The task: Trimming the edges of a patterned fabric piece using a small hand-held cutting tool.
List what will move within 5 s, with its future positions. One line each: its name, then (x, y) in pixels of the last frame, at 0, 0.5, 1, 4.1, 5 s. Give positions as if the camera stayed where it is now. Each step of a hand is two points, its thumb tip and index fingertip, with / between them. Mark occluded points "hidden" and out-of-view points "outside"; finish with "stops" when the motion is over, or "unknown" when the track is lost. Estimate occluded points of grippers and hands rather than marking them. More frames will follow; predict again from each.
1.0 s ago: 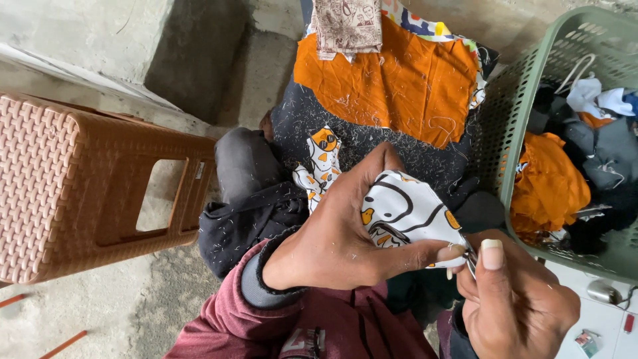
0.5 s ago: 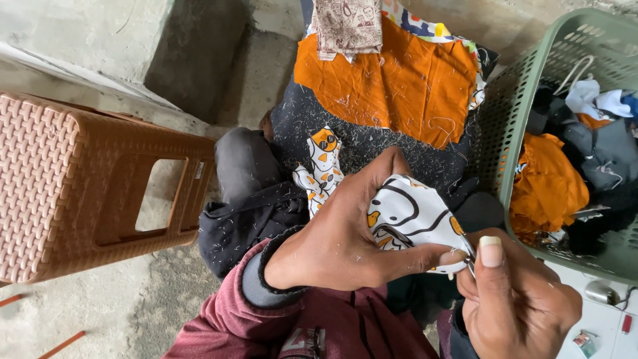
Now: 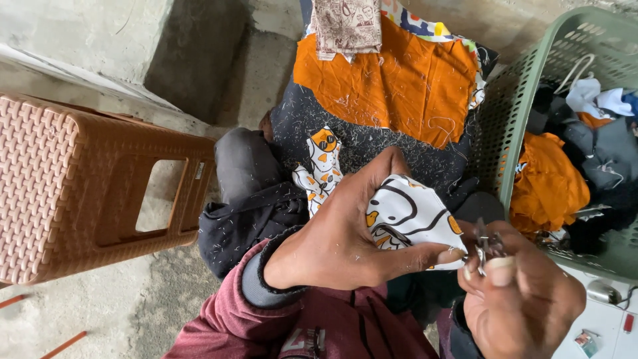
white duck-print fabric piece: (404, 214) (401, 219) (388, 210) (243, 133) (237, 131)
small metal thread snips: (485, 247) (537, 242) (618, 234) (574, 210) (375, 178)
left hand: (448, 255)/(414, 206) (440, 257)/(415, 209) (429, 244)/(399, 202) (145, 41)/(43, 52) (141, 46)/(36, 64)
right hand: (479, 268)/(471, 259) (489, 223)/(488, 235) (581, 216)/(561, 236) (556, 191)/(563, 197) (361, 172)/(359, 167)

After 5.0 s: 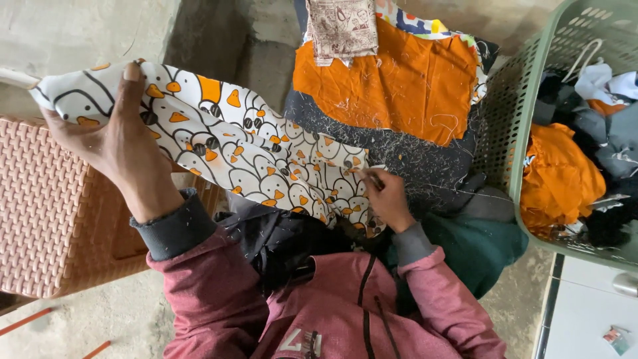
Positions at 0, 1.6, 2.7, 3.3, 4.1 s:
white duck-print fabric piece: (234, 145) (253, 162) (265, 143) (387, 183) (335, 128)
small metal thread snips: (377, 182) (536, 177) (484, 189) (469, 155) (472, 175)
left hand: (134, 75)/(41, 97) (230, 130)/(96, 79) (37, 83)/(55, 86) (433, 198)/(424, 187) (339, 69)/(289, 128)
right hand: (362, 176)/(360, 172) (517, 158)/(525, 161) (449, 192)/(478, 218) (425, 162)/(443, 175) (442, 176)/(438, 183)

